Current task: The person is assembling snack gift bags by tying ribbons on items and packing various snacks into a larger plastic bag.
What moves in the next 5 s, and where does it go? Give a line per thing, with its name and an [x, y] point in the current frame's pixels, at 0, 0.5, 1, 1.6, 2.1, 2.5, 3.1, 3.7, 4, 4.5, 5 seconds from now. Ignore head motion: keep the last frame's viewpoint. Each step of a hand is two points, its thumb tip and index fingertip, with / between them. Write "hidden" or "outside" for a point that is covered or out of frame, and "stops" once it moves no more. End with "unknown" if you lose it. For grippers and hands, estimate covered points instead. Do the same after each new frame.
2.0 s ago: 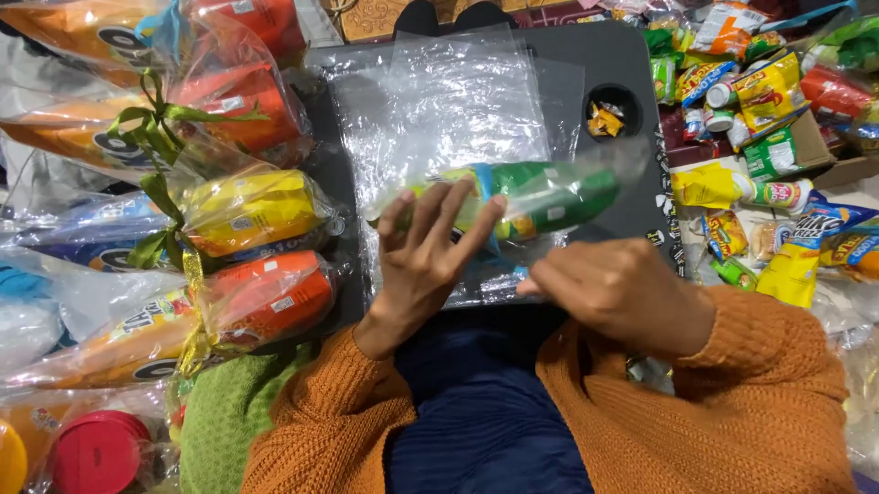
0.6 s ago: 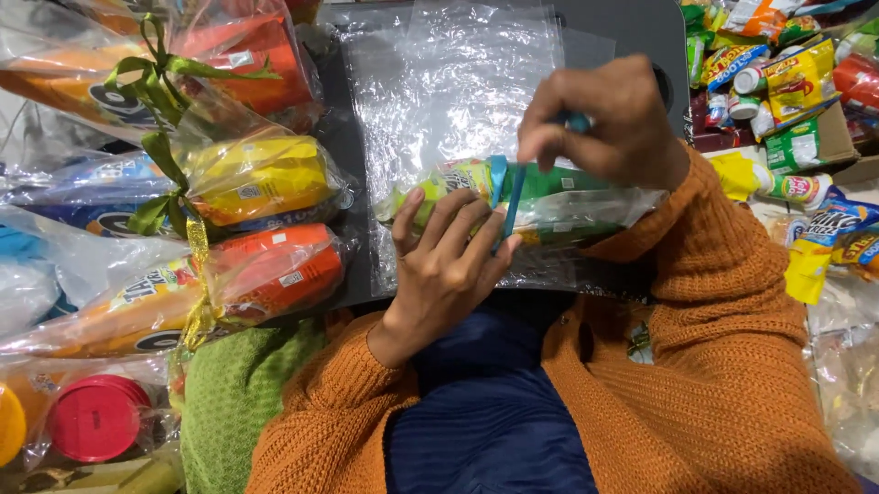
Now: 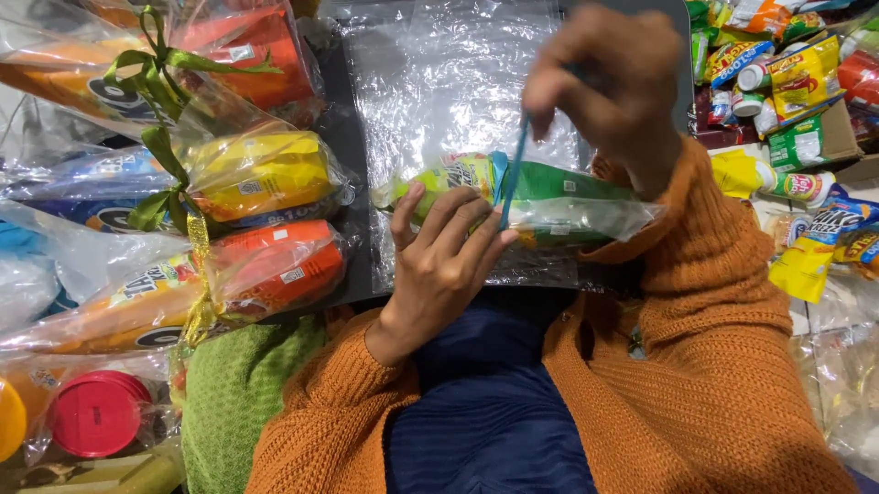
light blue ribbon: [511, 185] [499, 195] [487, 197] [483, 183] [483, 190] [483, 189] [514, 195] [514, 198] [508, 197] [503, 200] [511, 195]
left hand: [517, 225]/[500, 221] [503, 218]/[495, 227] [505, 225]/[491, 232] [505, 229]/[491, 231] [505, 228]/[491, 230] [505, 228]/[488, 232] [504, 227]/[487, 228] [515, 246]/[490, 236] [484, 249]/[485, 249] [488, 266]/[472, 273] [500, 260]/[486, 266]
right hand: [516, 83]/[532, 92] [510, 195]/[491, 181] [498, 208]/[477, 196] [503, 199]/[486, 204] [516, 223]/[507, 211] [506, 205]/[497, 199] [528, 182]/[538, 189] [542, 145]/[575, 140] [536, 135]/[565, 124] [528, 128]/[561, 112] [549, 89]/[585, 91]

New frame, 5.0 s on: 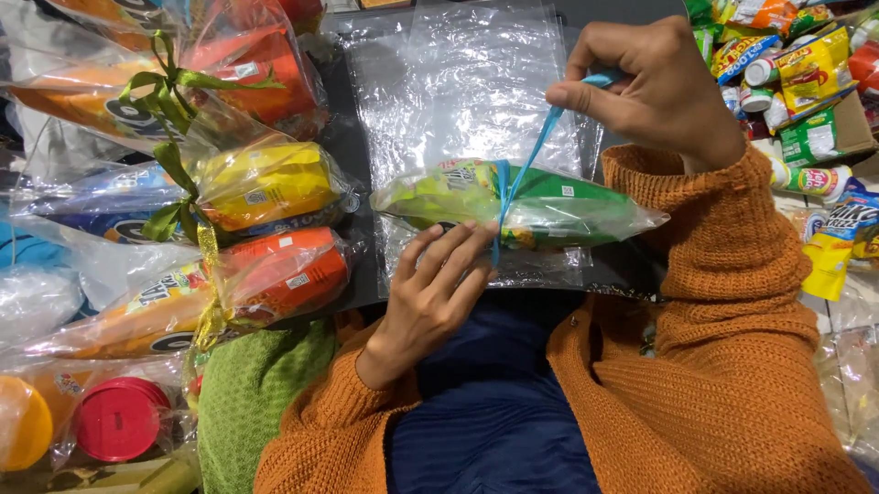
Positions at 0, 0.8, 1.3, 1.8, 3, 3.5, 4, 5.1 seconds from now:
clear gift bag with green snack pack and green cup: [511, 204] [532, 204] [526, 210] [526, 210] [526, 210] [526, 210] [526, 210] [505, 223]
light blue ribbon: [507, 199] [523, 206] [520, 204] [518, 204] [545, 196] [520, 212] [508, 212] [501, 240]
left hand: [497, 263]/[484, 269] [495, 268]/[481, 268] [487, 280]/[482, 272] [504, 294]/[495, 296] [549, 228]/[538, 224] [520, 231]/[514, 230] [515, 249]/[505, 251] [463, 313]/[466, 295]
right hand: [541, 94]/[577, 95] [577, 69]/[611, 85] [562, 136]/[558, 121] [541, 125]/[547, 119] [554, 177]/[549, 158] [518, 233]/[518, 221] [514, 235]/[513, 226] [500, 230]/[498, 237]

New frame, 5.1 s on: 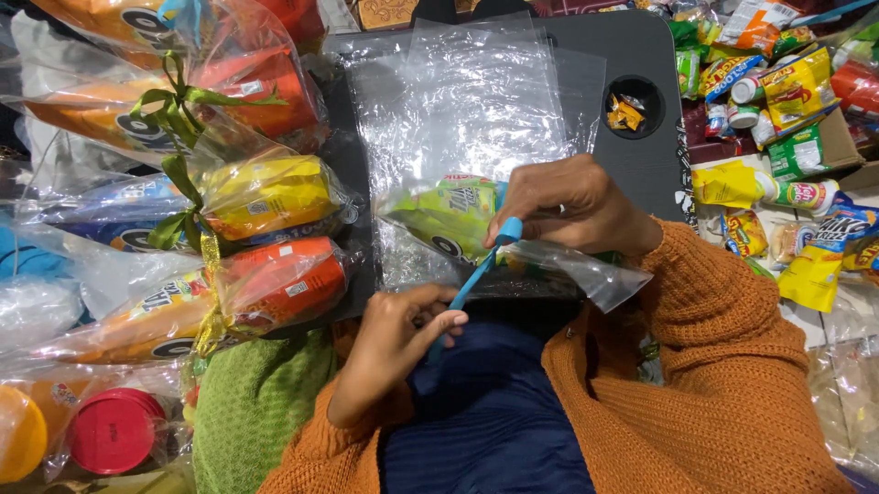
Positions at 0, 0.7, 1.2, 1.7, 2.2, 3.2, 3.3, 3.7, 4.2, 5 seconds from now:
clear gift bag with green snack pack and green cup: [500, 231] [485, 224] [482, 229] stops
light blue ribbon: [496, 247] [472, 235] [478, 231] [481, 238] [475, 235] [464, 223] [462, 216] [465, 214] [477, 230] [456, 223]
left hand: [460, 320]/[463, 302] [440, 293]/[443, 297] [460, 239]/[472, 250] [448, 241]/[457, 238] [466, 247]/[470, 223] [459, 242]/[471, 239] [461, 232]/[471, 232] [466, 223]/[471, 227] [458, 228]/[467, 230] [429, 216]/[448, 201]
right hand: [495, 237]/[492, 243] [494, 220]/[490, 228] [485, 235]/[478, 248] [486, 236]/[484, 255] [479, 236]/[471, 253] [475, 216]/[473, 214] [469, 212]/[463, 215] [471, 237]/[455, 226] [477, 224]/[465, 233] [476, 233]/[474, 235]

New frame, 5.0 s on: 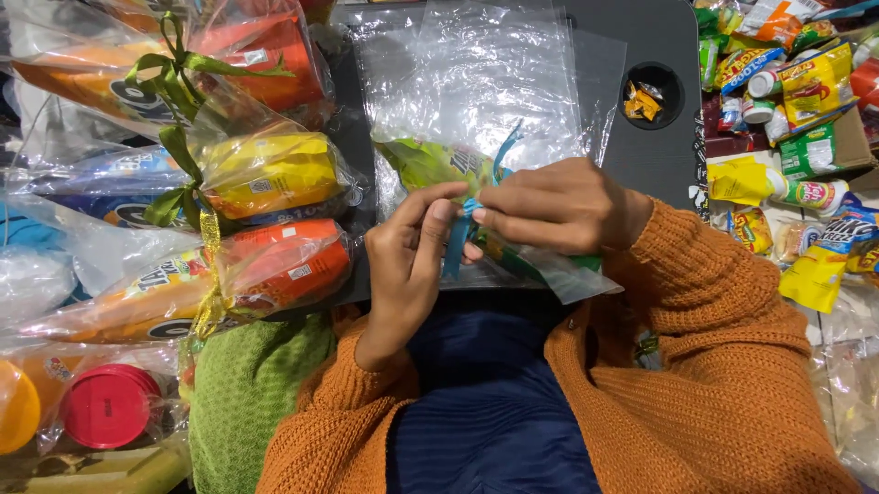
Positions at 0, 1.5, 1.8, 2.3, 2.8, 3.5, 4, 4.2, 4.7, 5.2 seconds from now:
light blue ribbon: [470, 211] [491, 214] [479, 225] [487, 221] stops
left hand: [442, 202]/[462, 187] [454, 243]/[437, 245] [461, 231]/[432, 223] [442, 227]/[438, 233] [465, 253]/[445, 249] [454, 248]/[441, 263] [443, 269]/[430, 289] [443, 269]/[428, 289] [458, 250]/[446, 238] [443, 251]/[442, 263]
right hand: [490, 222]/[488, 225] [541, 225]/[540, 192] [496, 263]/[503, 217] [498, 234]/[512, 222] [510, 222]/[521, 213] [509, 224]/[516, 213] [528, 179]/[545, 182] [545, 174]/[569, 178] [532, 196]/[520, 180] [525, 168]/[538, 181]

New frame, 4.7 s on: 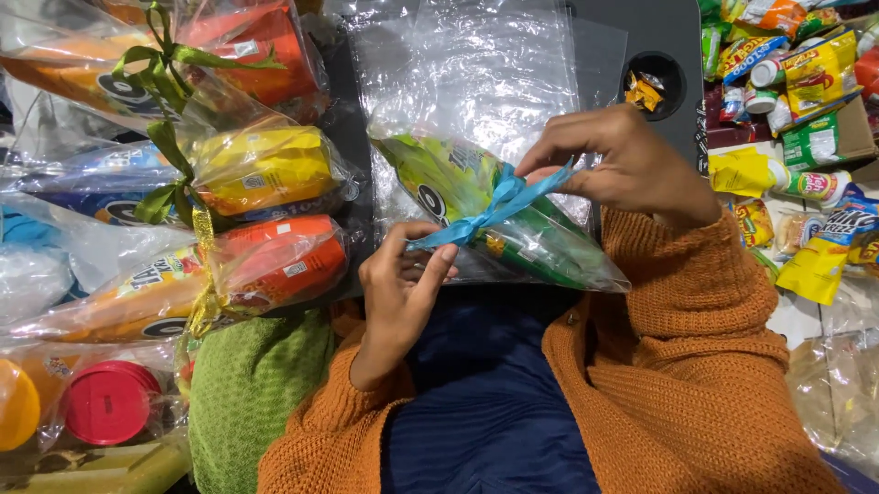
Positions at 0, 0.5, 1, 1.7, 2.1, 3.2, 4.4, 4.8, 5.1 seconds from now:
clear gift bag with green snack pack and green cup: [492, 209] [492, 209] [492, 209] [496, 211] [496, 216] [499, 215] [544, 204] [552, 204] [551, 207]
light blue ribbon: [486, 217] [485, 216] [487, 215] [504, 200] [506, 203] [504, 220] [544, 190] stops
left hand: [454, 247]/[442, 234] [438, 248]/[438, 260] [436, 262]/[426, 241] [508, 246]/[500, 203] [511, 244]/[501, 206] [397, 182]/[359, 121] [425, 213]/[422, 208] [451, 220]/[460, 213] [466, 206]/[450, 168]
right hand: [529, 192]/[517, 176] [522, 163]/[535, 176] [663, 230]/[621, 199] [584, 273]/[602, 267] [612, 288]/[622, 292] [602, 249]/[606, 256] [513, 223]/[521, 215] [500, 224]/[498, 220] [470, 250]/[488, 226]

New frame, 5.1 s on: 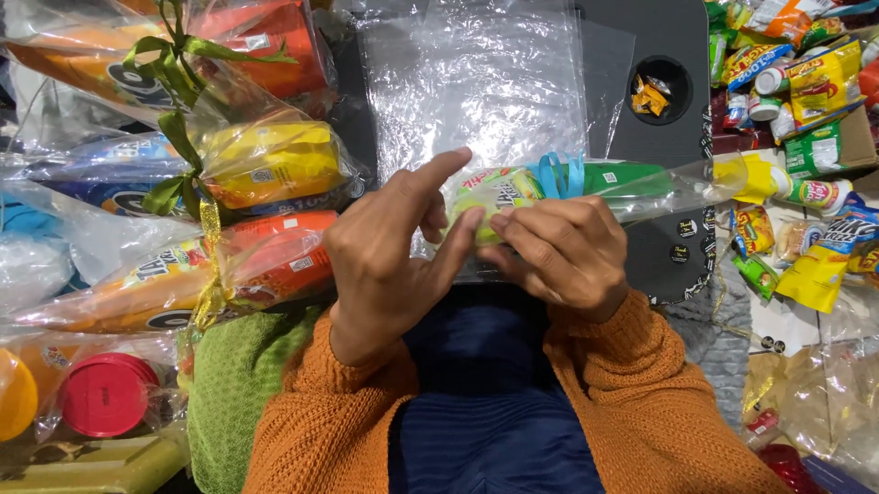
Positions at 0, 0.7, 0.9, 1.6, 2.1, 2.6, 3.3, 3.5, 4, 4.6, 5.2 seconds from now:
clear gift bag with green snack pack and green cup: [560, 200] [558, 201] [559, 198] [560, 197] [570, 201] [564, 221] [545, 194] [583, 175] [636, 173] [551, 213] [527, 223]
light blue ribbon: [559, 184] [563, 183] [567, 180] [569, 210] [572, 212] [569, 233] [549, 172] [592, 149] [681, 147] [554, 207] [543, 215]
left hand: [476, 197]/[462, 158] [421, 173]/[424, 145] [510, 273]/[497, 188] [488, 251]/[446, 199] [435, 201]/[454, 192] [445, 240]/[485, 205] [407, 135]/[436, 100] [452, 195]/[445, 138] [459, 218]/[452, 211] [452, 270]/[451, 167] [439, 235]/[431, 188]
right hand: [478, 243]/[497, 219] [502, 225]/[507, 218] [511, 236]/[505, 224] [565, 276]/[592, 249] [730, 164]/[727, 169] [641, 216]/[627, 193] [608, 203]/[635, 159] [659, 188]/[683, 150] [737, 190]/[761, 115] [633, 232]/[678, 174] [692, 187]/[710, 199]

